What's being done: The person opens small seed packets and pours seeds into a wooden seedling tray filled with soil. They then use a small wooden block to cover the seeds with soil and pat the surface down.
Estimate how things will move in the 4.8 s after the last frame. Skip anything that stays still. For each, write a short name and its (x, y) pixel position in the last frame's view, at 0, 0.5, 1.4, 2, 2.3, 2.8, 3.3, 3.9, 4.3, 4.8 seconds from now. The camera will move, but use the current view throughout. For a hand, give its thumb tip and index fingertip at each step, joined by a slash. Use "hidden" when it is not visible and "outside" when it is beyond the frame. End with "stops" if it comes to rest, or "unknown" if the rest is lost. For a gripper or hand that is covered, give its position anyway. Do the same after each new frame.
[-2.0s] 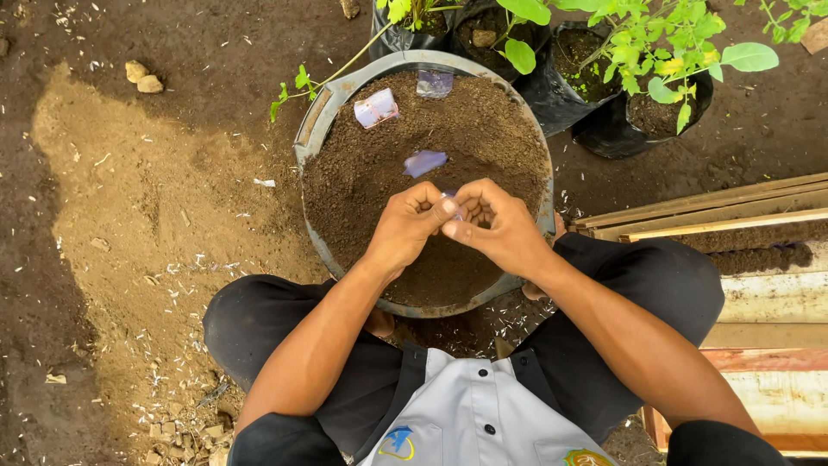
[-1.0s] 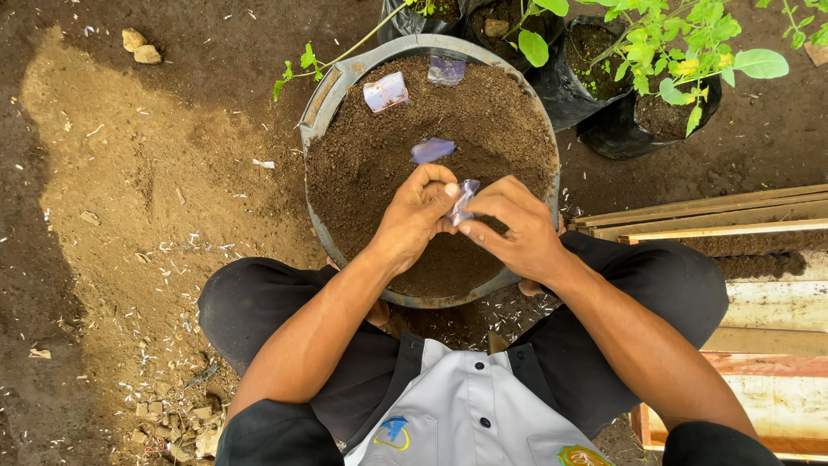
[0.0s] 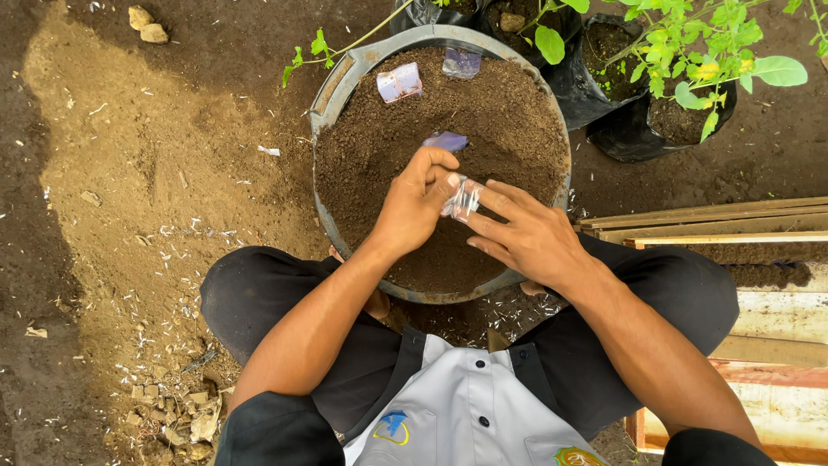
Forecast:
small purple and silver plastic pouch: (462, 199) (458, 194) (449, 206) (444, 213) (449, 217) (466, 228) (467, 229) (468, 231) (459, 212) (454, 210)
left hand: (453, 177)/(455, 166) (469, 213)/(457, 216) (453, 229)/(469, 205) (459, 225)/(456, 198) (465, 232)/(462, 206) (477, 246)/(477, 218) (478, 245)/(478, 220) (479, 247)/(476, 219) (471, 232)/(476, 188) (438, 178)/(465, 194)
right hand: (475, 236)/(458, 212) (478, 246)/(466, 227) (476, 241)/(452, 229) (451, 241)/(461, 230) (479, 201)/(470, 207) (513, 155)/(502, 179) (516, 160)/(500, 185) (520, 170)/(497, 202) (472, 215)/(466, 204) (463, 220)/(458, 221)

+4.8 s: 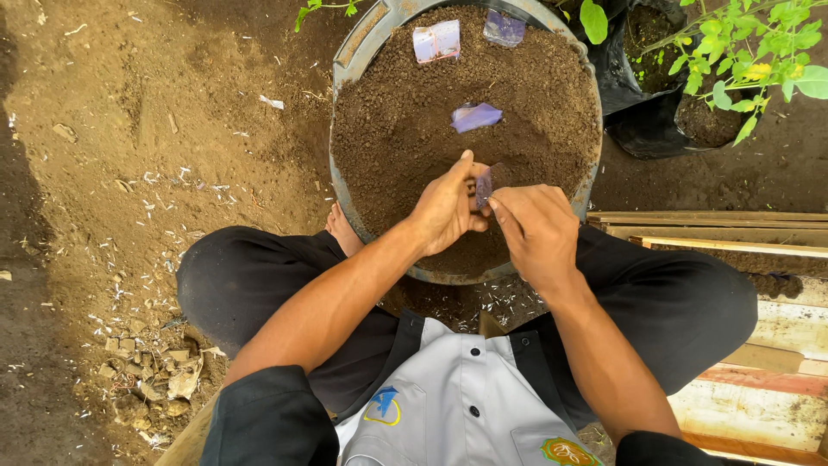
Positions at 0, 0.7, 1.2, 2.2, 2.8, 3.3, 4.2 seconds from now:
small purple and silver plastic pouch: (484, 189) (468, 187) (474, 197) (480, 200) (481, 180) (486, 182) (522, 183)
left hand: (470, 153)/(494, 173) (465, 150)/(480, 179) (471, 161)/(489, 185) (480, 160)/(484, 188) (448, 138)/(481, 162) (483, 154)/(503, 155) (475, 154)/(497, 158)
right hand: (496, 201)/(491, 201) (456, 230)/(459, 233) (542, 148)/(528, 172) (536, 166)/(513, 191) (470, 192)/(492, 168) (480, 194)/(489, 164) (515, 198)/(527, 170)

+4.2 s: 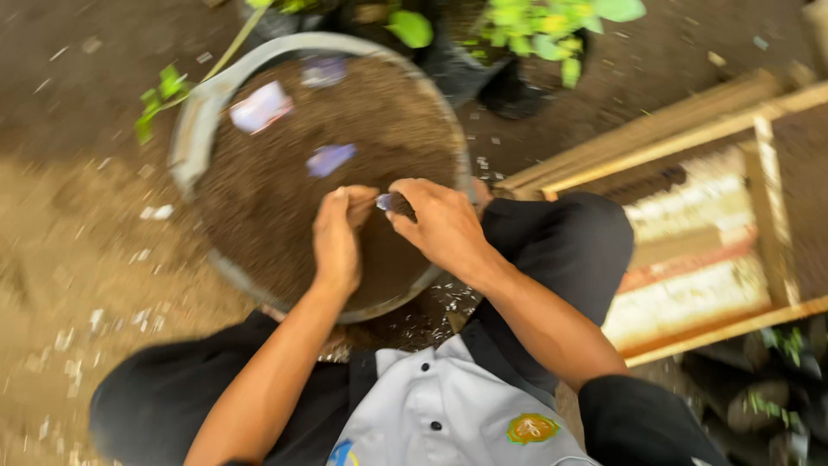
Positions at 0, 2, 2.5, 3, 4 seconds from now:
purple and silver foil packet strip: (330, 159) (330, 159) (336, 156) (347, 163) (319, 153)
left hand: (343, 195)/(367, 189) (339, 197)/(330, 181) (319, 151)/(322, 154) (325, 165)/(325, 159) (336, 170)/(341, 180)
right hand: (393, 219)/(392, 190) (676, 169)/(677, 171) (618, 134)/(624, 120) (365, 161)/(363, 147) (354, 168)/(358, 161)

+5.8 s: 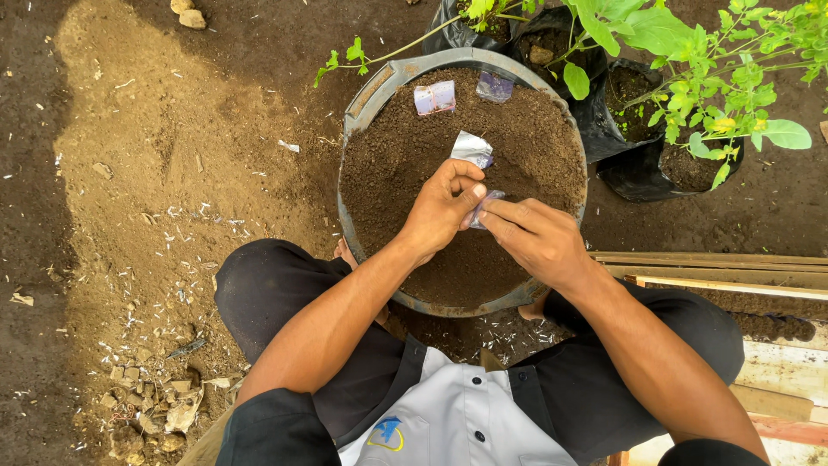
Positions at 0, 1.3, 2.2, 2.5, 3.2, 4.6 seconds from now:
small purple and silver plastic pouch: (484, 210) (480, 195) (454, 213) (453, 214) (475, 236) (480, 246)
left hand: (481, 187)/(481, 177) (485, 214)/(476, 218) (467, 224)/(469, 197) (470, 232)/(468, 196) (482, 252)/(491, 225) (493, 260)/(494, 236)
right hand: (493, 224)/(478, 219) (505, 263)/(482, 230) (489, 228)/(477, 212) (431, 260)/(442, 240) (534, 177)/(524, 194) (534, 196)/(510, 229)

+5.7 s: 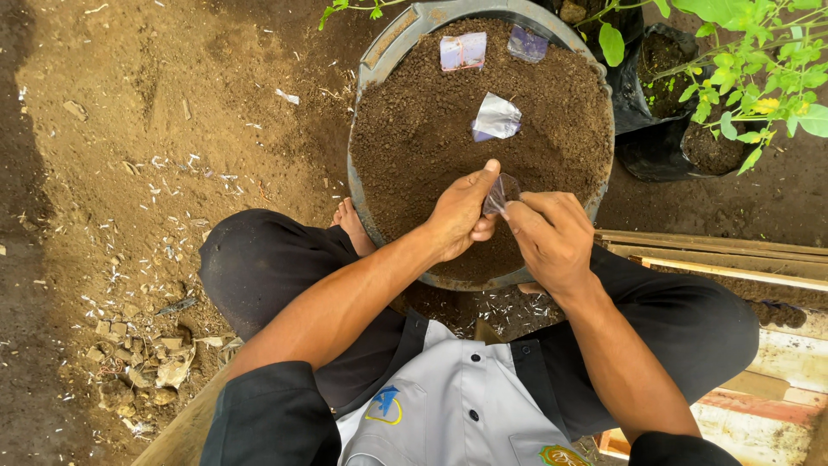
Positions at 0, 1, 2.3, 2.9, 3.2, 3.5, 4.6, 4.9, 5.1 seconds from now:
small purple and silver plastic pouch: (501, 195) (479, 200) (496, 209) (496, 198) (489, 180) (496, 178) (506, 173) (591, 198) (744, 252)
left hand: (494, 159)/(498, 195) (490, 169)/(500, 185) (505, 182)/(513, 193) (489, 160)/(501, 179) (465, 139)/(487, 163) (457, 135)/(487, 160) (479, 146)/(522, 149) (484, 152)/(506, 160) (493, 169)/(499, 173)
right hand: (511, 210)/(506, 209) (458, 244)/(468, 246) (568, 157)/(545, 186) (539, 188)/(517, 181) (483, 201)/(506, 181) (480, 187)/(506, 163) (498, 188)/(511, 162) (583, 211)/(598, 186) (735, 259)/(758, 242)

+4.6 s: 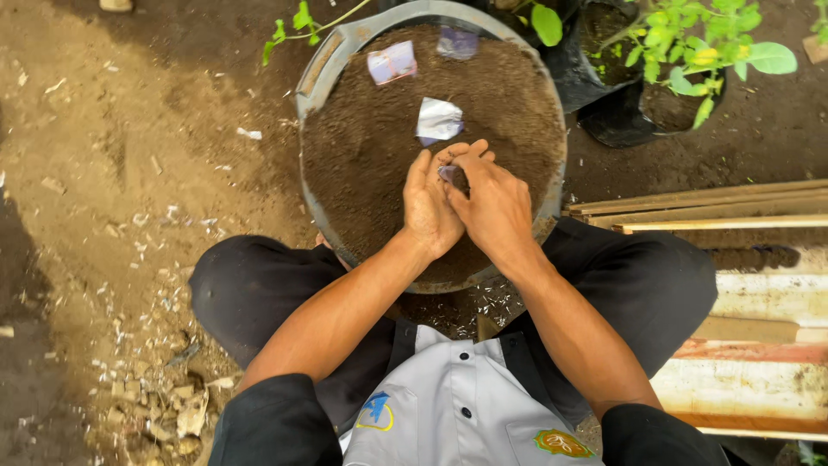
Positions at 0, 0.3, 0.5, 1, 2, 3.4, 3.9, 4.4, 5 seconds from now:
small purple and silver plastic pouch: (453, 175) (538, 184) (700, 209) (802, 279) (794, 260) hidden hidden hidden hidden
left hand: (424, 153)/(466, 148) (430, 157)/(454, 161) (443, 173)/(450, 175) (396, 195)/(395, 197) (360, 209)/(361, 213) (752, 199)/(752, 197) (739, 271)/(739, 267) (743, 269)/(740, 266) (774, 259)/(769, 258)
right hand: (447, 191)/(456, 163) (533, 198)/(543, 171) (692, 218)/(711, 197) (793, 279)/(799, 280) (787, 270)/(809, 252) (711, 331)/(712, 335) (716, 274)/(746, 272) (716, 277)/(742, 274) (719, 308)/(746, 318)

